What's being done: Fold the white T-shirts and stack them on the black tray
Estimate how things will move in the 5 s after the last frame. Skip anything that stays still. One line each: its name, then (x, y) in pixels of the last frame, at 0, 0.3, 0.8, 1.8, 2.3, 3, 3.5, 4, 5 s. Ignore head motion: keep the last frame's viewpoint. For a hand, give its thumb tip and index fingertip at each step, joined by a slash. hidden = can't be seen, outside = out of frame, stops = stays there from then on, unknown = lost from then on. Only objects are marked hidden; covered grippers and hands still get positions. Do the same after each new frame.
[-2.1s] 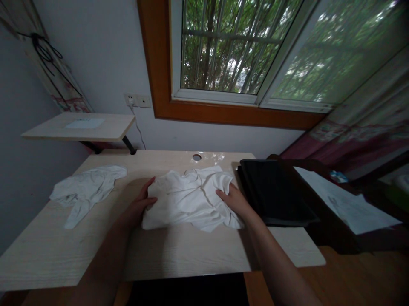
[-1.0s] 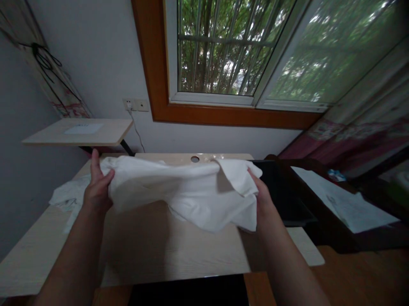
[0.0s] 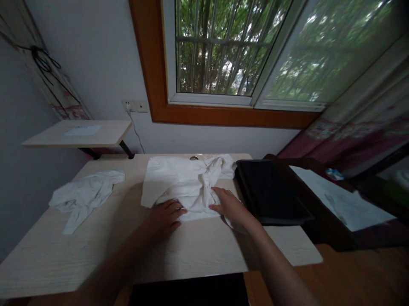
white T-shirt: (190, 187) (189, 190) (185, 194) (176, 215) (180, 230) (180, 233) (182, 246) (184, 244) (182, 247)
left hand: (179, 224)/(188, 214) (171, 208)/(177, 206) (135, 186)/(134, 190) (152, 205)/(155, 198) (144, 218)/(134, 227) (173, 201)/(174, 197) (163, 213)/(162, 215) (150, 192)/(151, 185) (153, 216)/(153, 219)
right hand: (212, 207)/(211, 189) (206, 205)/(202, 189) (226, 185)/(225, 175) (201, 201)/(195, 195) (212, 207)/(214, 213) (200, 199)/(196, 198) (206, 201)/(208, 188) (223, 186)/(221, 189) (226, 192)/(224, 193)

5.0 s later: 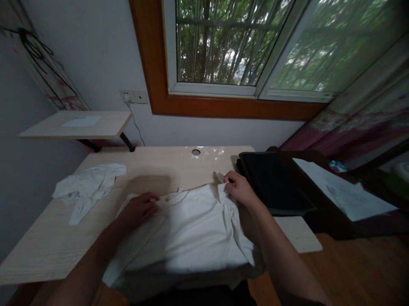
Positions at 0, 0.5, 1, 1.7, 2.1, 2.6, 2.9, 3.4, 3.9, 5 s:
white T-shirt: (185, 236) (188, 236) (185, 236) (184, 237) (182, 227) (184, 226) (183, 224) (185, 222) (182, 223) (181, 221)
left hand: (156, 207)/(156, 210) (163, 203)/(160, 201) (156, 211)/(156, 210) (150, 201)/(154, 193) (152, 184)/(153, 174) (151, 173)/(152, 168) (144, 171)/(146, 167) (145, 169)/(146, 167) (149, 168)/(149, 168) (149, 167)/(150, 167)
right hand: (229, 184)/(227, 185) (263, 169)/(264, 168) (218, 182)/(212, 181) (206, 202)/(213, 204) (210, 178)/(216, 178) (214, 182)/(211, 174) (224, 188)/(221, 177) (240, 169)/(237, 166) (209, 168)/(206, 163) (208, 159)/(209, 159)

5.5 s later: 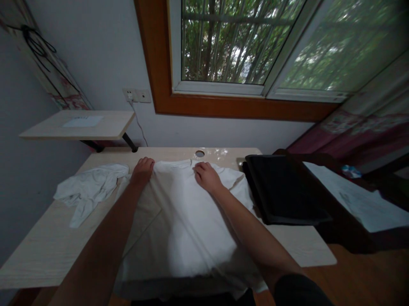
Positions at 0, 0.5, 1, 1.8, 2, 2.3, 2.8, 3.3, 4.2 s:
white T-shirt: (185, 226) (186, 226) (186, 226) (179, 227) (179, 226) (179, 226) (172, 227) (172, 227) (177, 225)
left hand: (154, 164)/(155, 165) (161, 169)/(165, 169) (154, 209)/(160, 200) (78, 191)/(81, 183) unknown
right hand: (197, 172)/(194, 169) (202, 176)/(200, 168) (205, 176)/(204, 168) (205, 176)/(204, 168) (206, 177)/(204, 169) (206, 178)/(205, 170) (191, 191)/(192, 180) (208, 184)/(209, 175) (210, 182)/(208, 174)

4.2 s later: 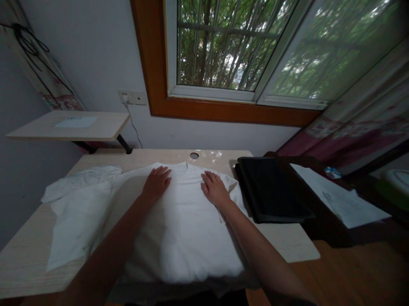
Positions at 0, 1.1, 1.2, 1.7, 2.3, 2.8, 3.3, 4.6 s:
left hand: (169, 178)/(171, 171) (152, 178)/(154, 169) stops
right hand: (204, 183)/(202, 175) (211, 206)/(215, 209) (216, 207)/(223, 210) (227, 204)/(221, 201) (259, 186)/(257, 188) (221, 208)/(219, 209) (220, 200)/(221, 197) unknown

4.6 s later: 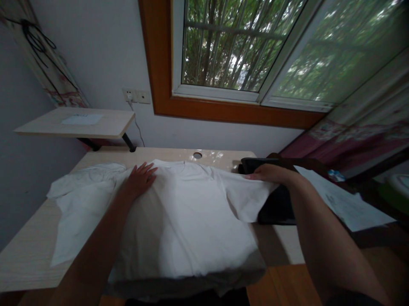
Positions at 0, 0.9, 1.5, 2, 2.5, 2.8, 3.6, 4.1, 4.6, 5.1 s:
left hand: (154, 177)/(157, 169) (152, 174)/(153, 167) (149, 172)/(149, 166) (149, 172)/(150, 166) (152, 173)/(153, 166) (152, 173)/(153, 167) (174, 182)/(167, 181) (158, 172)/(155, 170) (158, 171)/(156, 165) (160, 166)/(160, 158)

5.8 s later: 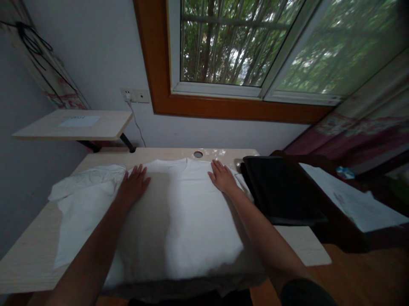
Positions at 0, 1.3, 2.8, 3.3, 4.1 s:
white T-shirt: (177, 224) (178, 224) (182, 215) stops
left hand: (148, 180)/(146, 169) (148, 174)/(147, 166) (152, 172)/(151, 162) (147, 196)/(146, 184) (150, 179)/(148, 170)

